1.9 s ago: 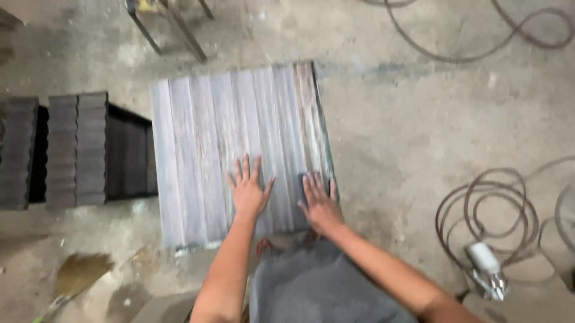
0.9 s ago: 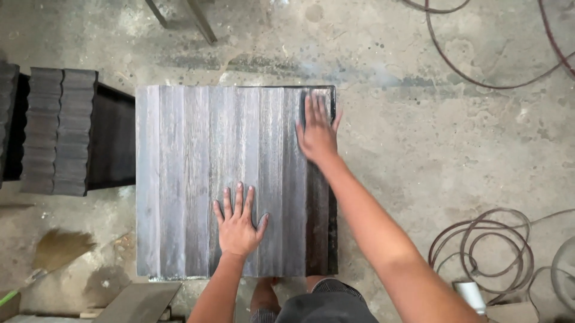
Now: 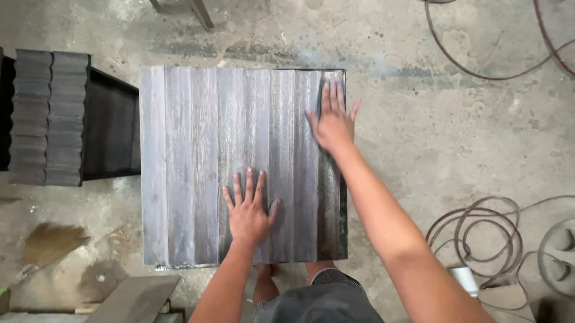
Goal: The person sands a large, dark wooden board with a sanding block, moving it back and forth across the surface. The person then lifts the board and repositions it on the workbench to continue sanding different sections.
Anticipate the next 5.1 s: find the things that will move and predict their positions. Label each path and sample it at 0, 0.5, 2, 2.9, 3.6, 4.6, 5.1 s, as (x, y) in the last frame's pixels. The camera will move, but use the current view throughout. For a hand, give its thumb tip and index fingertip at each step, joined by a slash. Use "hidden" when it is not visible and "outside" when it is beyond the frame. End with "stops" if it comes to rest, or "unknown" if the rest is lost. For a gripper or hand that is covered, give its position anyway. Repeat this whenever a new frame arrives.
gray sanding pad: (330, 95) (327, 117) (326, 239) (326, 259) hidden (320, 114) (319, 85)
right hand: (306, 111)/(324, 88) (307, 129)/(323, 105) (306, 253)/(322, 226) (304, 273)/(325, 246) unknown

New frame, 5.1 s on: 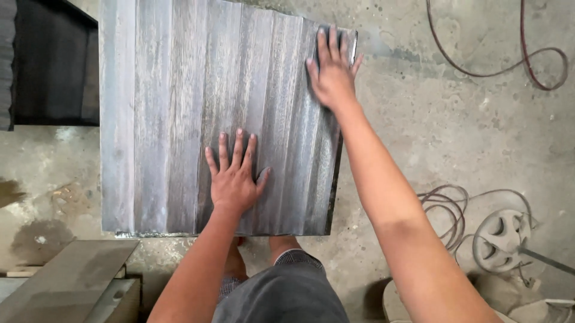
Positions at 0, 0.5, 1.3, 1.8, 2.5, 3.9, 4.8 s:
gray sanding pad: (331, 44) (346, 35) (323, 285) (345, 294) (377, 284) (387, 121) (347, 215)
left hand: (270, 169)/(252, 134) (270, 170)/(253, 134) (267, 170)/(251, 133) (235, 277)/(231, 241) (287, 200)/(281, 156) (294, 250)/(301, 230) (168, 277)/(152, 238)
right hand: (308, 60)/(322, 33) (324, 48)/(341, 21) (320, 296)/(323, 279) (348, 303)/(352, 305) (375, 295)/(385, 270) (390, 126)/(395, 100) (339, 223)/(349, 192)

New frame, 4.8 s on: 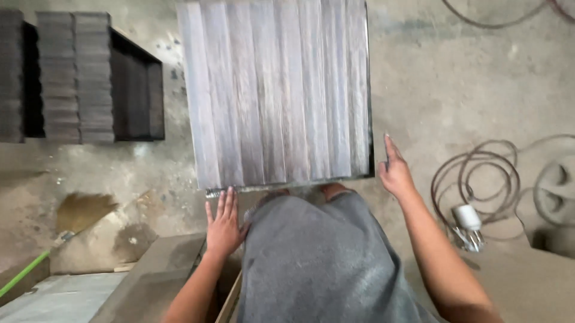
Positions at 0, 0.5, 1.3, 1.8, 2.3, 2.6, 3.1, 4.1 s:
gray sanding pad: (386, 160) (267, 143) (216, 130) (228, 178) (234, 199) (231, 195) (229, 184) (260, 210)
left hand: (252, 228)/(236, 199) (232, 221)/(229, 193) (175, 230)/(168, 215) (202, 176)/(195, 155) (202, 176)/(191, 149) stops
right hand: (381, 168)/(384, 140) (279, 160)/(262, 134) (205, 148)/(215, 125) (215, 197)/(226, 173) (218, 213)/(229, 188) (219, 208)/(228, 183) (216, 198)/(228, 175) (261, 203)/(261, 198)

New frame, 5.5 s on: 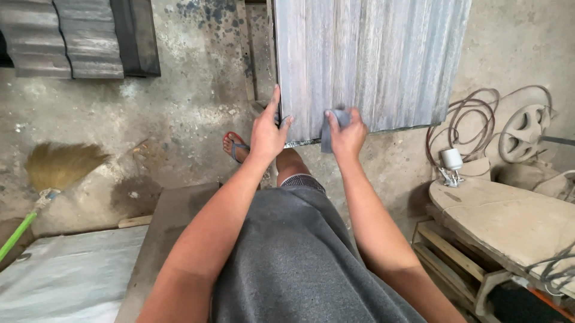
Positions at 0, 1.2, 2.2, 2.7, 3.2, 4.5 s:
gray sanding pad: (335, 130) (336, 131) (337, 171) (354, 171) (319, 137) (323, 124)
left hand: (294, 118)/(279, 86) (293, 118)/(279, 85) (303, 121)/(299, 89) (361, 197)/(345, 164) (332, 156)/(328, 131) (337, 136)/(327, 117)
right hand: (326, 117)/(345, 115) (330, 116)/(343, 118) (332, 155)/(343, 157) (357, 160)/(361, 158) (375, 66)/(387, 38) (369, 59)/(385, 29)

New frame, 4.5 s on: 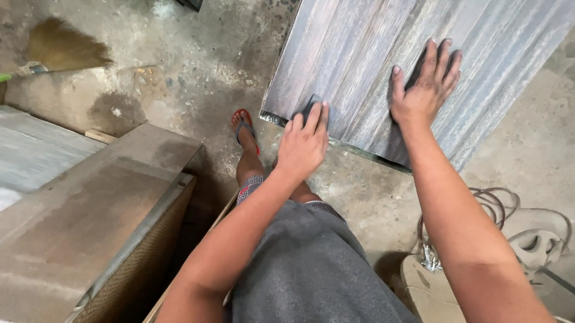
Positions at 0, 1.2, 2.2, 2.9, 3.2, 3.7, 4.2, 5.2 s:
gray sanding pad: (315, 112) (324, 127) (326, 121) (319, 127) (311, 130) (302, 113) (329, 49) outside
left hand: (324, 134)/(323, 107) (329, 150)/(332, 111) (328, 150)/(334, 110) (320, 151)/(321, 113) (315, 147)/(315, 114) (302, 139)/(311, 108) unknown

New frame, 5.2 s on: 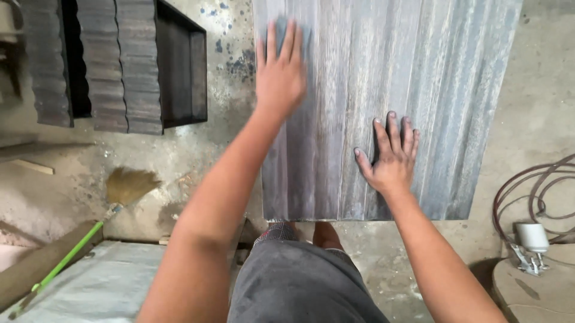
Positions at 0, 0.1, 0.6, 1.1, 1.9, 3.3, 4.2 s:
gray sanding pad: (289, 38) (293, 63) (293, 21) outside outside (444, 259) (510, 192)
large ridged wooden board: (382, 94) (382, 94) (382, 94) (382, 94) (382, 94) (382, 94) (357, 99)
left hand: (303, 57)/(299, 24) (305, 78)/(301, 46) (310, 39)/(298, 6) (301, 23)/outside (358, 5)/outside (311, 188)/(312, 148) (280, 210)/(263, 207)
right hand: (358, 150)/(377, 119) (358, 149)/(376, 119) (358, 149)/(379, 118) (358, 150)/(379, 119) (361, 149)/(383, 119) (432, 270)/(451, 256) (516, 180)/(521, 166)

